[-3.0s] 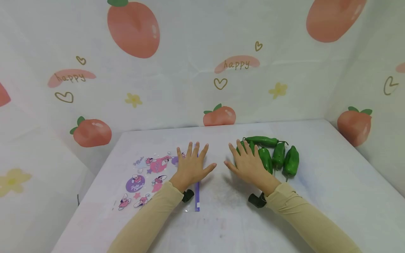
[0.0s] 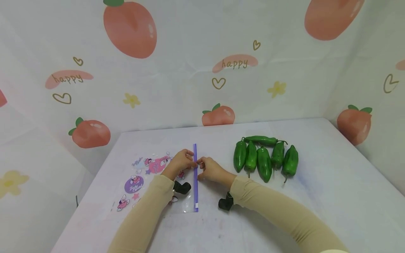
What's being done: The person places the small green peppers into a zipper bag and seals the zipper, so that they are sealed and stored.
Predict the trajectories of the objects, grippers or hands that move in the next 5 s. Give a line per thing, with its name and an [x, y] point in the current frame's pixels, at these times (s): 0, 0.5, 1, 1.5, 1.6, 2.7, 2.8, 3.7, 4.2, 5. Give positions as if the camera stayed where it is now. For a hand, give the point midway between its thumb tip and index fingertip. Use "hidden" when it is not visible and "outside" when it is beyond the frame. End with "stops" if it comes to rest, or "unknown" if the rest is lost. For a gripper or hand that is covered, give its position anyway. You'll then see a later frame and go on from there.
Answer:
clear printed zipper bag with purple zip: [157, 180] [157, 180] [158, 180] [157, 180] [157, 180] [164, 178] stops
left hand: [193, 161] [193, 162] [191, 159] [193, 165] [193, 165] [183, 154] [181, 152] [171, 148] [174, 150] [179, 155]

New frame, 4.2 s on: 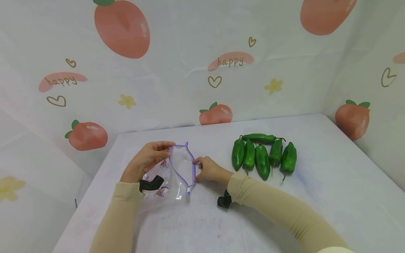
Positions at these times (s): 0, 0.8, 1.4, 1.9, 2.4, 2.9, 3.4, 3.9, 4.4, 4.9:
right hand: [191, 173] [191, 173] [196, 155] [223, 134] [251, 127] [278, 129] [286, 139] [288, 147] [291, 156] [293, 161]

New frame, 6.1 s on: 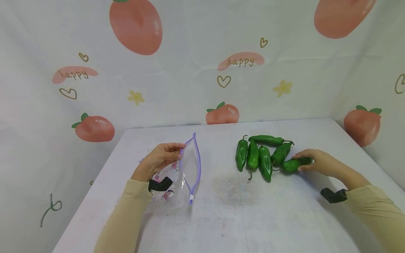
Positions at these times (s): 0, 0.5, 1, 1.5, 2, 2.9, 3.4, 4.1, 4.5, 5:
small green pepper: [296, 165] [295, 168] [295, 169] [295, 171] [295, 167] [283, 159] [273, 156] [261, 155] [253, 157] [242, 160]
right hand: [295, 166] [294, 170] [295, 170] [296, 170] [298, 166] [287, 159] [276, 155] [266, 153] [258, 155] [247, 158]

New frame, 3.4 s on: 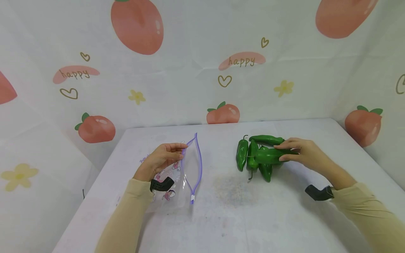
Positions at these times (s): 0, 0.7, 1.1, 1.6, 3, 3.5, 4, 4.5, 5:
small green pepper: [274, 156] [261, 155] [253, 157] [242, 159] [220, 169] [215, 173] [211, 177] [207, 177] [199, 179]
right hand: [277, 155] [266, 153] [259, 155] [247, 158] [222, 168] [217, 170] [213, 175] [212, 175] [206, 175]

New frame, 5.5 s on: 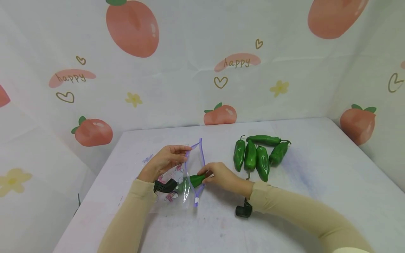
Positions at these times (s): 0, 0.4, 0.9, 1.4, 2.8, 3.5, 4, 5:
right hand: [198, 180] [198, 184] [198, 183] [198, 173] [254, 140] [260, 152] [262, 156] [260, 160]

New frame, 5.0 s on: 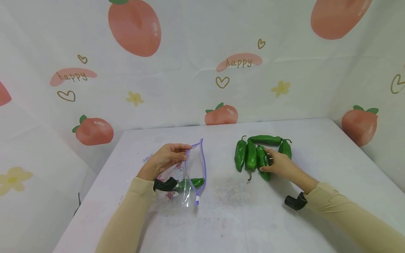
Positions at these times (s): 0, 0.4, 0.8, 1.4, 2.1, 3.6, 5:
small green pepper: [263, 162] [264, 161] [268, 158] [271, 152] [267, 148] [248, 160] [228, 176]
right hand: [262, 160] [264, 160] [268, 157] [272, 150] [269, 148] [251, 161] [231, 178]

